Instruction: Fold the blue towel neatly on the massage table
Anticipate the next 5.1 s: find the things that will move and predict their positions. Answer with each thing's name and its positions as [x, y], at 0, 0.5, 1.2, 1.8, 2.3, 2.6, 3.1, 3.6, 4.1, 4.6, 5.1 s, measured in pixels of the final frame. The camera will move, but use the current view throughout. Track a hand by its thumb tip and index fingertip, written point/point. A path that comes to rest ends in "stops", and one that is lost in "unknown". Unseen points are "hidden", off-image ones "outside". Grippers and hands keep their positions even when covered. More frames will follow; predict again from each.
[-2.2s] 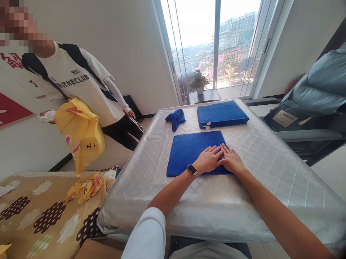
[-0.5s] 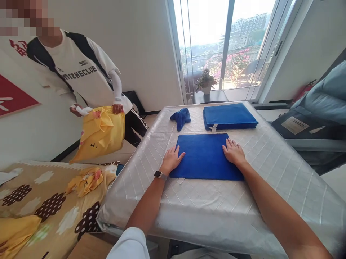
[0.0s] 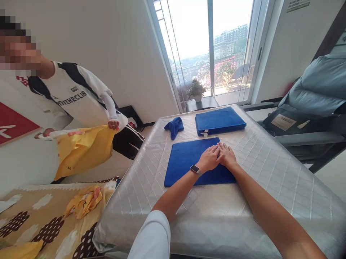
left hand: [223, 156]/[220, 148] [202, 153]/[197, 147] [184, 154]/[178, 149] [183, 153]/[175, 150] [223, 149]/[220, 142] [218, 141]/[214, 138] [183, 147]/[177, 143] [183, 147]/[177, 143] [178, 146]/[175, 142] [221, 150]/[216, 144] [185, 154]/[179, 149]
right hand: [217, 152]/[216, 143] [216, 150]/[217, 144] [216, 146]/[218, 142] [214, 143]/[216, 138] [216, 145]/[216, 138] [216, 144]/[216, 138] [215, 143]/[217, 138] [216, 146]/[216, 138] [214, 151]/[218, 144] [217, 152]/[217, 145] [214, 151]/[218, 144]

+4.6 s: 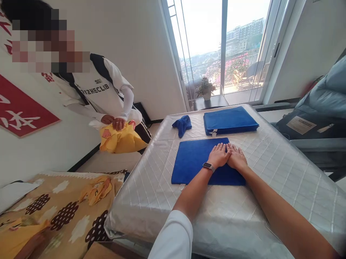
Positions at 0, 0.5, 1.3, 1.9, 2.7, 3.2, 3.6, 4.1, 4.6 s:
left hand: [231, 151]/[226, 145] [193, 153]/[187, 147] [188, 153]/[182, 148] [233, 167]/[229, 156] [191, 172]/[187, 161] [190, 173]/[187, 162] [210, 181]/[210, 169] [220, 195]/[221, 177] [187, 195]/[186, 181]
right hand: [226, 153]/[226, 145] [223, 152]/[227, 144] [225, 161]/[228, 152] [227, 164]/[228, 154] [227, 163]/[229, 154] [231, 182]/[232, 170] [230, 184]/[232, 171] stops

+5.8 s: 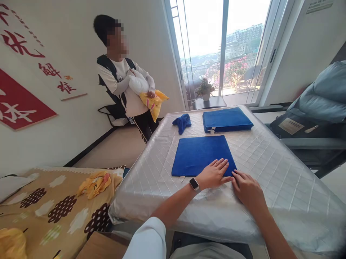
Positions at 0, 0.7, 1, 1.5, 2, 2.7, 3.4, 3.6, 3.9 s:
left hand: [232, 181]/[229, 165] [184, 172]/[179, 161] [185, 172]/[179, 161] [185, 166]/[181, 156] [231, 160]/[229, 150] [187, 152]/[185, 147] [184, 150]/[181, 145] [184, 149]/[180, 145] [182, 148]/[180, 145]
right hand: [234, 178]/[232, 173] [234, 178]/[232, 173] [229, 168]/[228, 161] [221, 158]/[224, 150] [225, 160]/[224, 151] [222, 158]/[225, 150] [217, 141]/[220, 137] stops

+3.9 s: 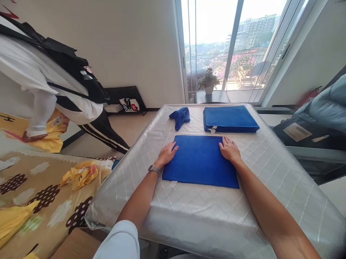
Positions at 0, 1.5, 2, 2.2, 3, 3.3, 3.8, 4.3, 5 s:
left hand: [177, 147]/[176, 143] [187, 139]/[182, 135] [188, 140]/[183, 135] [187, 140]/[183, 135] [211, 140]/[209, 135] [230, 147]/[227, 141] [188, 143]/[183, 138] [186, 144]/[179, 138] [185, 144]/[179, 138]
right hand: [220, 143]/[223, 138] [221, 143]/[223, 137] [221, 143]/[224, 137] [222, 145]/[225, 139] [222, 149]/[225, 142] [224, 152]/[225, 143] [222, 149]/[227, 143] [221, 145]/[224, 139] [219, 142]/[223, 137]

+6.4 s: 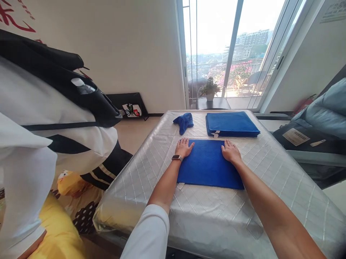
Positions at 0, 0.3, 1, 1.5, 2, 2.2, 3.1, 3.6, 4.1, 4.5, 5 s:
right hand: [223, 146]/[226, 141] [223, 147]/[226, 142] [222, 155]/[225, 148] [224, 158]/[225, 149] [223, 155]/[226, 148] [223, 155]/[226, 148] [225, 165]/[229, 156] [227, 168]/[227, 157] [226, 166]/[228, 157] [228, 167]/[230, 157] [230, 185]/[233, 173]

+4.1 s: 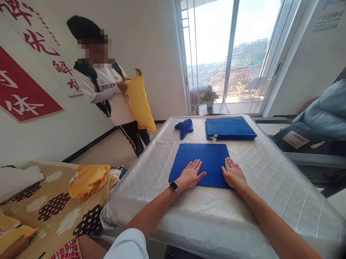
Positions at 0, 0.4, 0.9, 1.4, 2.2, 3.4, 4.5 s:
left hand: [204, 173]/[203, 162] [188, 173]/[184, 163] [187, 173]/[183, 163] [235, 184]/[232, 170] [186, 180]/[183, 168] [188, 179]/[184, 167] [188, 157]/[183, 151]
right hand: [223, 167]/[226, 159] [224, 168]/[227, 160] [227, 186]/[229, 175] [229, 186]/[230, 175] [227, 186]/[231, 175] [222, 164]/[226, 157] [222, 164]/[226, 157]

